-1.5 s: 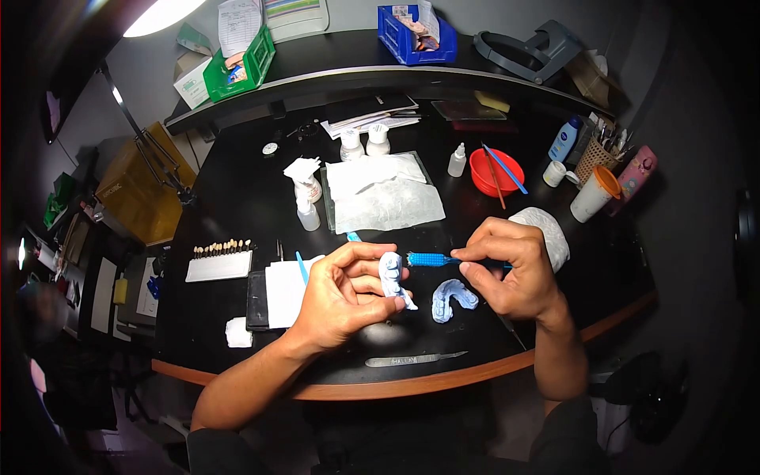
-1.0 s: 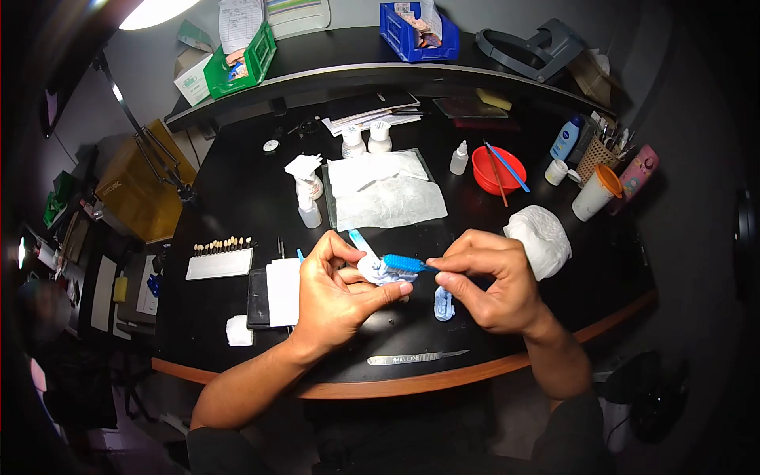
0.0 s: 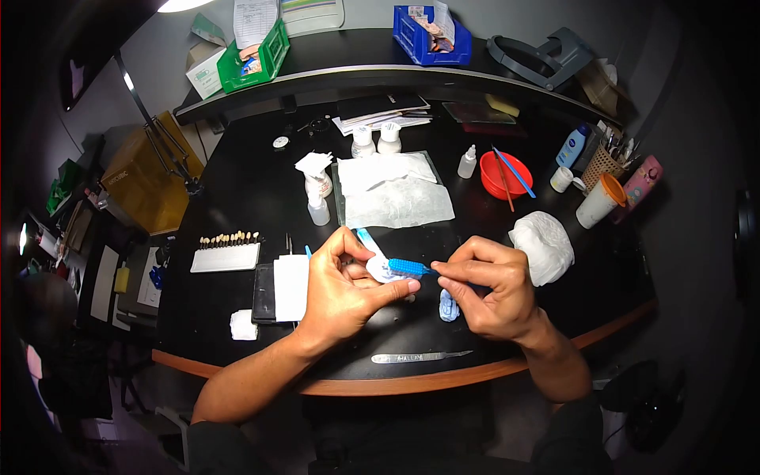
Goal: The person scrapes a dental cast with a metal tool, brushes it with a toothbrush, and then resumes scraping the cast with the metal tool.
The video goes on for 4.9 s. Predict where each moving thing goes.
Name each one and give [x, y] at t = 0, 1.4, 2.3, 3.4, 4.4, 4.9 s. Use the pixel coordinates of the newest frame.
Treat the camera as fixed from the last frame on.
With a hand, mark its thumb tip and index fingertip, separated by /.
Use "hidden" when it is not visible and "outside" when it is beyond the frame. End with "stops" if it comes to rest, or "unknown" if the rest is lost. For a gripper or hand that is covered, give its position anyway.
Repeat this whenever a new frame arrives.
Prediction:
pale blue partial dental cast: [385, 271] [406, 269] [416, 275] [366, 232] [392, 258] [407, 274]
blue toothbrush: [442, 274] [467, 248] [458, 275] [477, 262] [462, 253] [462, 253]
metal scalpel: [420, 356] [420, 356] [420, 356] [420, 356] [415, 367] [512, 275]
left hand: [410, 280]/[363, 258] [413, 295]/[408, 243] [412, 304]/[413, 240] [381, 255]/[360, 200] [400, 284]/[395, 228] [407, 300]/[411, 238]
right hand: [447, 276]/[438, 264] [471, 251]/[464, 237] [464, 283]/[445, 272] [478, 258]/[479, 253] [440, 368]/[431, 359] [488, 282]/[507, 267]

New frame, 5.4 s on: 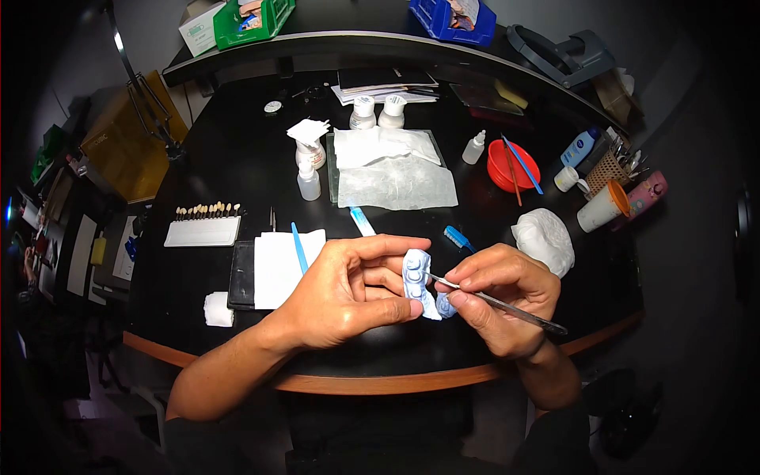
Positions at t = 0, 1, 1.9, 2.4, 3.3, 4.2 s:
metal scalpel: [496, 303] [497, 310] [496, 315] [500, 318] [502, 309] [503, 319]
right hand: [454, 296]/[462, 286] [450, 302]/[459, 295] [448, 302]/[465, 304] [451, 303]/[465, 301] [451, 299]/[461, 296] [450, 303]/[467, 302]

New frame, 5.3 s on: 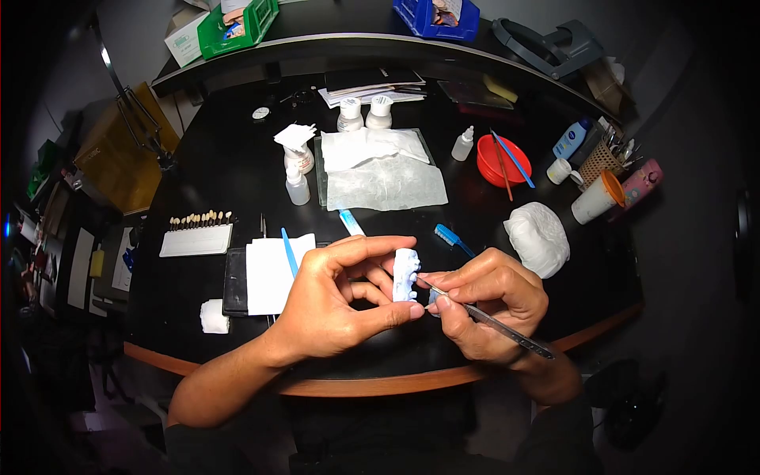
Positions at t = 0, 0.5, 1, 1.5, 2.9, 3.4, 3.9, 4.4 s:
metal scalpel: [486, 318] [475, 325] [477, 326] [477, 328] [487, 321] [473, 327] [481, 330] [486, 334]
right hand: [439, 300]/[451, 296] [428, 304]/[442, 301] [434, 306]/[442, 301] [437, 306]/[446, 307] [442, 303]/[456, 303] [432, 307]/[442, 305] [440, 309]/[445, 311] [444, 315]/[454, 316]

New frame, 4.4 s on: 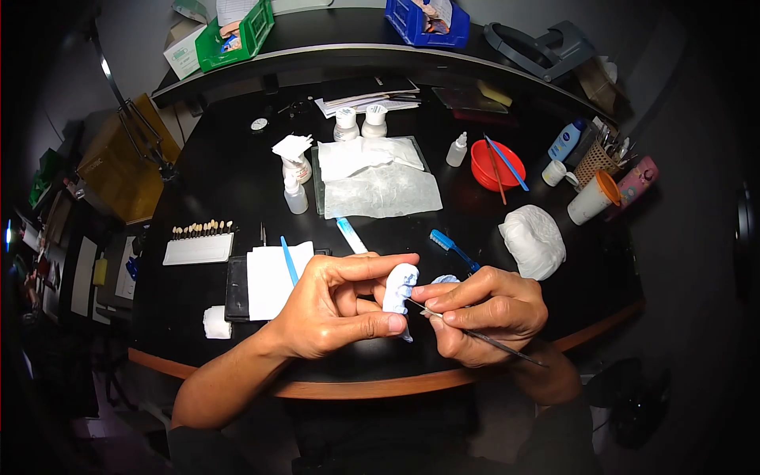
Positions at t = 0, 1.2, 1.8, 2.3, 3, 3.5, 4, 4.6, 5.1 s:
left hand: [401, 323]/[414, 257] [388, 321]/[419, 272] [396, 326]/[419, 270] [412, 323]/[400, 266] [407, 317]/[392, 265] [408, 319]/[399, 256] [407, 319]/[399, 262] [399, 320]/[412, 260] [397, 326]/[411, 258]

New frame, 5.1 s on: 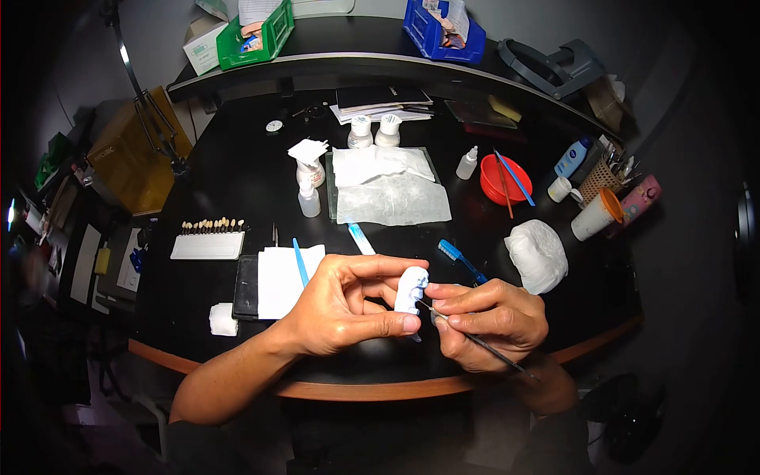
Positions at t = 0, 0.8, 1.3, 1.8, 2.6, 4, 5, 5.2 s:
pale blue partial dental cast: [410, 293] [411, 290] [409, 288] [407, 289] [408, 289] [397, 269] [402, 276] [404, 276]
blue toothbrush: [476, 272] [476, 272] [476, 272] [476, 272] [476, 272] [477, 257] [470, 271] [448, 288]
metal scalpel: [475, 340] [477, 339] [475, 337] [469, 338] [468, 340] [476, 263] [484, 299] [465, 322]
left hand: [408, 329]/[423, 265] [411, 327]/[420, 260] [418, 324]/[416, 259] [418, 323]/[414, 260] [414, 325]/[413, 263] [409, 305]/[408, 241] [405, 302]/[410, 245] [407, 304]/[409, 248]
right hand: [440, 323]/[450, 319] [438, 321]/[451, 319] [436, 319]/[448, 315] [434, 320]/[445, 317] [432, 322]/[444, 322] [462, 252]/[465, 245] [454, 273]/[455, 258] [433, 290]/[434, 273]

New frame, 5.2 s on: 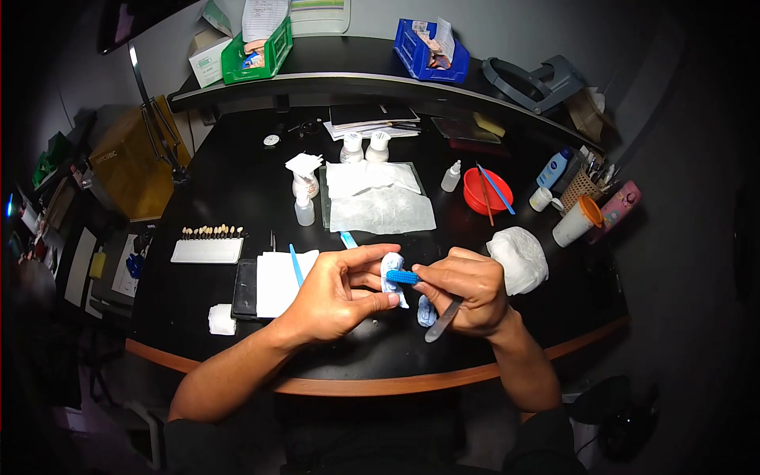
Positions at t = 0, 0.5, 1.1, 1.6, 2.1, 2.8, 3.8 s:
pale blue partial dental cast: [392, 275] [381, 271] [380, 274] [398, 278] [397, 277] [402, 289] [403, 291]
blue toothbrush: [431, 284] [435, 280] [430, 285] [467, 271] [434, 287] hidden hidden
metal scalpel: [448, 315] [454, 310] [454, 315] [455, 268] [479, 249] [473, 281] [455, 313]
left hand: [395, 300]/[396, 251] [400, 292]/[376, 255] [401, 292]/[369, 260] [395, 304]/[406, 241] [389, 299]/[404, 241] [396, 305]/[413, 253] [401, 314]/[413, 258]
right hand: [418, 287]/[419, 271] [423, 281]/[426, 266] [418, 285]/[420, 270] [449, 269]/[448, 262] [476, 234]/[456, 234] [450, 275]/[456, 255] [419, 298]/[433, 295]

